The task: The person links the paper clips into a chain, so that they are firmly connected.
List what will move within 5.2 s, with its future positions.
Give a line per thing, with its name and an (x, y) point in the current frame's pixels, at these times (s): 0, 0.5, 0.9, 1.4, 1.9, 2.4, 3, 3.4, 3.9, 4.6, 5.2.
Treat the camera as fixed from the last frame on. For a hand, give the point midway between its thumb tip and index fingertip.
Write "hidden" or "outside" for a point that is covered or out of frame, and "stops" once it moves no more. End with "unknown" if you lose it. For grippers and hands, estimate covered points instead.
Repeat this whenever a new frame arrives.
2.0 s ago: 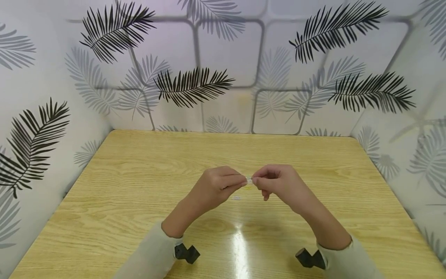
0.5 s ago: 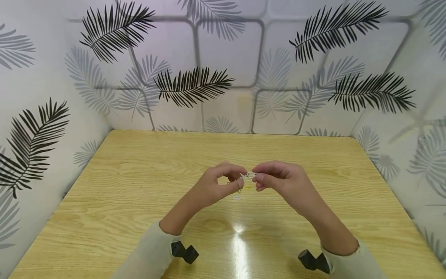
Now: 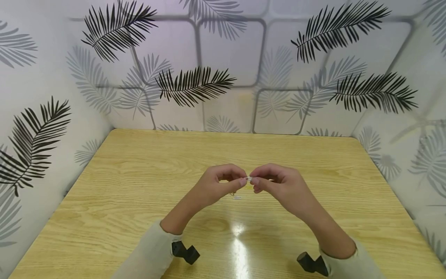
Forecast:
paper clip chain: (233, 188) (229, 181) (230, 172) (227, 172) (227, 170) (227, 171) (226, 171) (226, 174) (227, 177) (224, 184) (228, 193)
white paper clip: (249, 179) (248, 174) (241, 170) (239, 170) (237, 168) (238, 168) (239, 170) (242, 173) (243, 174) hidden hidden
white paper clip: (238, 198) (238, 198) (238, 198) (238, 198) (238, 197) (240, 191) (253, 169) (248, 169) (248, 173) (250, 168) (246, 176)
left hand: (245, 178) (241, 173) (236, 170) (233, 169) (232, 167) (232, 168) (234, 170) (237, 173) (239, 176) (236, 171) (243, 178)
right hand: (250, 177) (252, 170) (242, 182) (237, 192) (239, 193) (240, 187) (253, 168) (252, 168) (249, 172) (253, 168) (248, 175)

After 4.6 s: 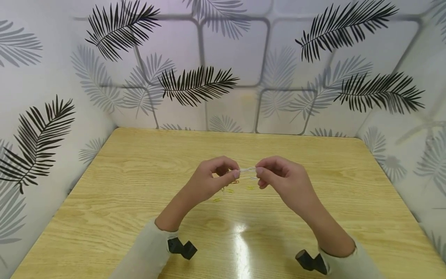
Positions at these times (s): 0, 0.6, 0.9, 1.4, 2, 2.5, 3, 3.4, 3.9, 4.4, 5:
paper clip chain: (226, 184) (229, 194) (223, 184) (216, 178) (210, 176) (207, 172) (209, 172) (210, 173) (209, 173) (212, 174) (219, 179)
white paper clip: (251, 169) (247, 177) (239, 178) (230, 175) (224, 171) (219, 167) (221, 168) (223, 169) (222, 169) (225, 170) (235, 178)
yellow paper clip: (217, 200) (217, 200) (217, 200) (217, 200) (217, 200) (217, 200) (218, 201) (217, 202) (222, 206) (230, 183) (238, 176)
left hand: (238, 171) (245, 179) (233, 177) (225, 174) (220, 170) (215, 167) (217, 168) (219, 169) (218, 169) (222, 171) (232, 178)
right hand: (255, 168) (250, 175) (245, 177) (235, 179) (222, 192) (220, 194) (222, 196) (222, 196) (225, 198) (234, 181) (243, 172)

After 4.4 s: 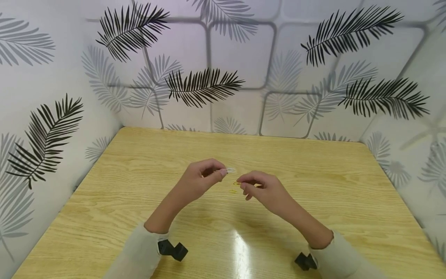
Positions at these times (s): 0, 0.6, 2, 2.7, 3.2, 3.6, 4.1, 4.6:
paper clip chain: (217, 174) (225, 180) (223, 200) (224, 204) (223, 182) (219, 177) (218, 175) (215, 174)
white paper clip: (231, 170) (240, 178) (240, 180) hidden hidden hidden hidden hidden
yellow paper clip: (236, 183) (245, 175) (248, 177) (246, 182) (239, 175) (235, 174) (232, 173) (230, 172)
left hand: (227, 171) (237, 178) (242, 178) (244, 183) (236, 178) (231, 176) (230, 175) (227, 174)
right hand: (239, 181) (248, 173) (250, 175) (249, 177) (249, 172) (244, 174) (235, 184) (235, 187)

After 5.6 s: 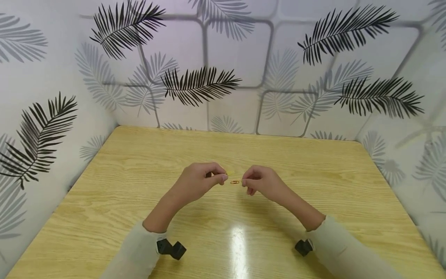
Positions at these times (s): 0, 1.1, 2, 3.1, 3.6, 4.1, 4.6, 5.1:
paper clip chain: (215, 175) (221, 178) (224, 178) (215, 188) (217, 196) (218, 190) (241, 203) (218, 197)
yellow paper clip: (229, 174) (236, 175) (238, 176) (238, 172) hidden hidden hidden hidden
yellow paper clip: (241, 181) (242, 173) (242, 174) (246, 170) (241, 176) (244, 175) (249, 179) (238, 174)
left hand: (227, 176) (235, 175) (236, 176) (234, 174) (241, 179) (241, 178) (246, 181) (235, 178)
right hand: (242, 178) (246, 172) (244, 172) (249, 168) (246, 172) (247, 173) (250, 172) (250, 168)

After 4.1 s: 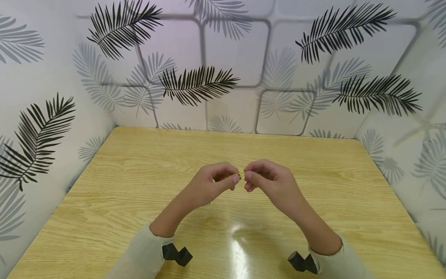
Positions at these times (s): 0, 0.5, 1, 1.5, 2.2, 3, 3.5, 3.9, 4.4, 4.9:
paper clip chain: (216, 190) (240, 202) (217, 196) (213, 197) (211, 199) (211, 199) (212, 199) (209, 201) stops
yellow paper clip: (241, 174) (246, 178) (236, 173) (227, 171) (226, 172) (227, 174) (229, 175) (232, 178) stops
yellow paper clip: hidden hidden (250, 186) (250, 186) (250, 186) (250, 187) (248, 182) (247, 170) (237, 177) (238, 177)
left hand: (239, 177) (244, 180) (234, 177) (225, 172) (224, 173) (225, 175) (227, 176) (230, 178) stops
right hand: (246, 172) (248, 171) (248, 167) (247, 170) (251, 183) (251, 184) (249, 180) (249, 169) (239, 175) (241, 174)

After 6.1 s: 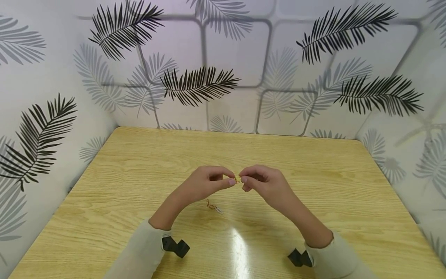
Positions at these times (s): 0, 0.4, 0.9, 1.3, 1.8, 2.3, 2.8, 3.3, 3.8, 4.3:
paper clip chain: (209, 203) (206, 201) (203, 198) (201, 195) (200, 195) (200, 195) (200, 195) (202, 196) (205, 199) (206, 200)
yellow paper clip: (238, 179) (237, 180) (233, 175) (230, 173) (228, 172) (228, 173) (228, 173) (232, 174) (234, 177) (234, 177)
red paper clip: (237, 182) (237, 182) (237, 182) (237, 182) (234, 182) (234, 183) (237, 180) (241, 171) (237, 178) (240, 177)
left hand: (236, 177) (234, 178) (230, 174) (227, 171) (224, 170) (224, 171) (225, 170) (229, 174) (232, 177) (233, 176)

